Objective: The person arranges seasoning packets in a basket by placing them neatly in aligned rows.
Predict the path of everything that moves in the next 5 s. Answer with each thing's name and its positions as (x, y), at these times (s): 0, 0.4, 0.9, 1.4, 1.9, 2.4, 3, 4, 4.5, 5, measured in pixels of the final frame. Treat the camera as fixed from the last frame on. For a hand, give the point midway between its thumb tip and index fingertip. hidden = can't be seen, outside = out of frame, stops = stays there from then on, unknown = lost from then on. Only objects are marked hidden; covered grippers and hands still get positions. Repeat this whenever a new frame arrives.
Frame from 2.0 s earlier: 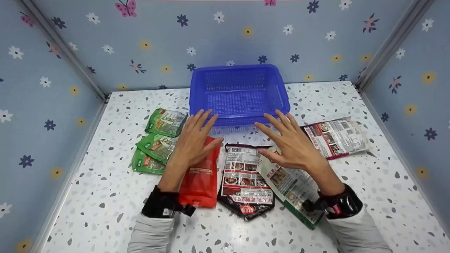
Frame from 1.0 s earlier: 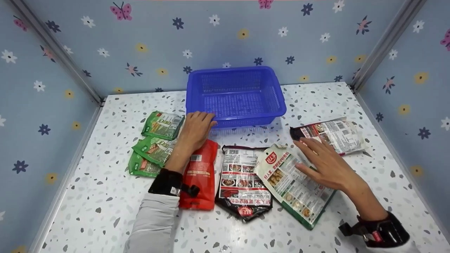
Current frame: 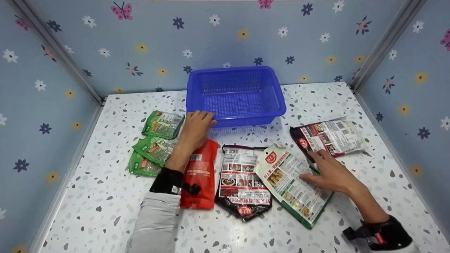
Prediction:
white and green seasoning packet: (293, 185) (293, 185) (294, 185) (294, 185) (297, 184) (299, 184) (292, 172) (257, 114) (253, 105) (255, 103)
left hand: (210, 116) (211, 115) (211, 115) (211, 115) (210, 116) (211, 115) (210, 116) (210, 115) (211, 116) (210, 104)
right hand: (298, 159) (299, 159) (301, 161) (301, 161) (299, 161) (299, 166) (295, 154) (271, 108) (266, 100) (267, 100)

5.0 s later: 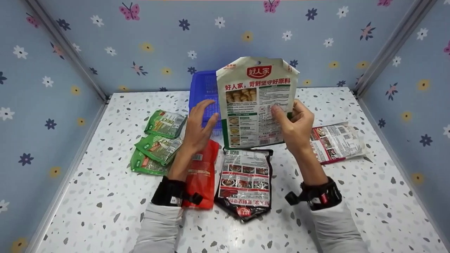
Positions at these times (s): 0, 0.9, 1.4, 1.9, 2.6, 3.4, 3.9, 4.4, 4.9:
white and green seasoning packet: (257, 105) (256, 106) (257, 107) (256, 106) (249, 104) (243, 100) (246, 99) (249, 108) (248, 110)
left hand: (213, 105) (242, 122) (246, 126) (245, 124) (239, 121) (231, 118) (218, 114) (216, 114) (225, 116)
right hand: (269, 102) (270, 104) (270, 106) (270, 106) (272, 98) (272, 99) (263, 105) (248, 121) (250, 120)

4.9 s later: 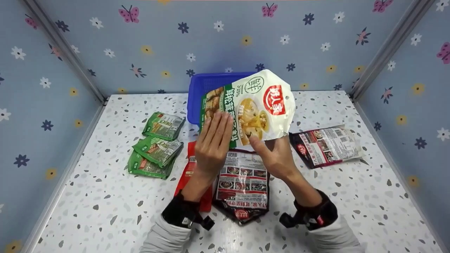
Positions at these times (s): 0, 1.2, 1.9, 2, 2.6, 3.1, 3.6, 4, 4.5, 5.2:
white and green seasoning packet: (246, 112) (257, 113) (273, 111) (277, 110) (288, 104) (289, 104) (288, 104) (286, 101) (286, 88) (279, 71)
left hand: (223, 119) (233, 122) (237, 130) (233, 127) (222, 117) (212, 116) stops
right hand: (248, 122) (265, 113) (280, 106) (284, 104) (294, 100) (296, 99) (295, 98) (292, 94) (292, 78) (282, 60)

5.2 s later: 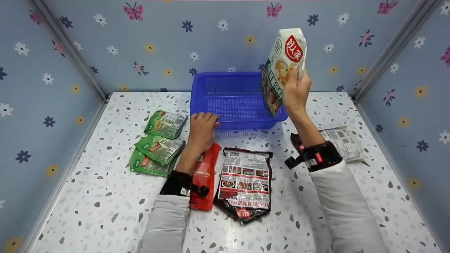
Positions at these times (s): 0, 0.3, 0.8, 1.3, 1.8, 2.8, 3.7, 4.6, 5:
white and green seasoning packet: (283, 72) (280, 73) (279, 83) (275, 87) (276, 89) (280, 90) (279, 91) (282, 89) (282, 89)
right hand: (287, 60) (283, 60) (283, 71) (281, 78) (281, 80) (283, 80) (285, 91) (299, 117) (305, 122)

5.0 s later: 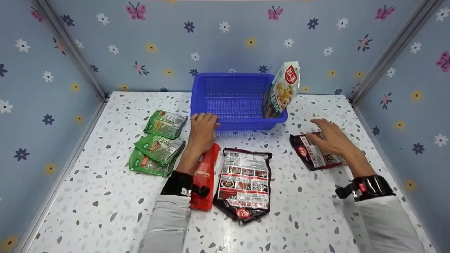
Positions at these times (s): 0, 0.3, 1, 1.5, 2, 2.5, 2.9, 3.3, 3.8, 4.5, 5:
dark purple and cream seasoning packet: (326, 149) (326, 149) (325, 152) (325, 158) (319, 160) (312, 160) (303, 156) (296, 145) (288, 117) (284, 112) (280, 115)
left hand: (215, 117) (214, 117) (214, 118) (215, 117) (215, 118) (215, 117) (215, 117) (216, 115) (229, 107) (252, 123) (262, 133)
right hand: (304, 124) (304, 130) (303, 136) (305, 143) (300, 141) (297, 138) (297, 134) (298, 123) (301, 100) (300, 98) (294, 101)

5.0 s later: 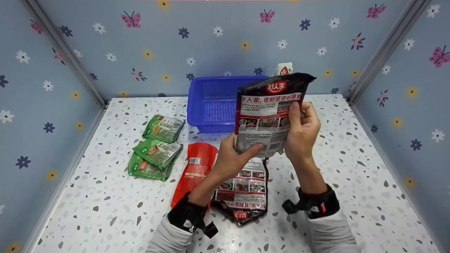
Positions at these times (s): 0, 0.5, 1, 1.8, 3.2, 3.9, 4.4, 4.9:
dark purple and cream seasoning packet: (269, 116) (268, 116) (260, 110) (255, 105) (258, 117) (260, 115) (270, 110) (289, 101)
left hand: (256, 134) (255, 134) (247, 129) (227, 117) (240, 125) (241, 125) (250, 135) (226, 120)
right hand: (285, 102) (284, 102) (281, 97) (255, 115) (268, 111) (272, 110) (282, 106) (302, 98)

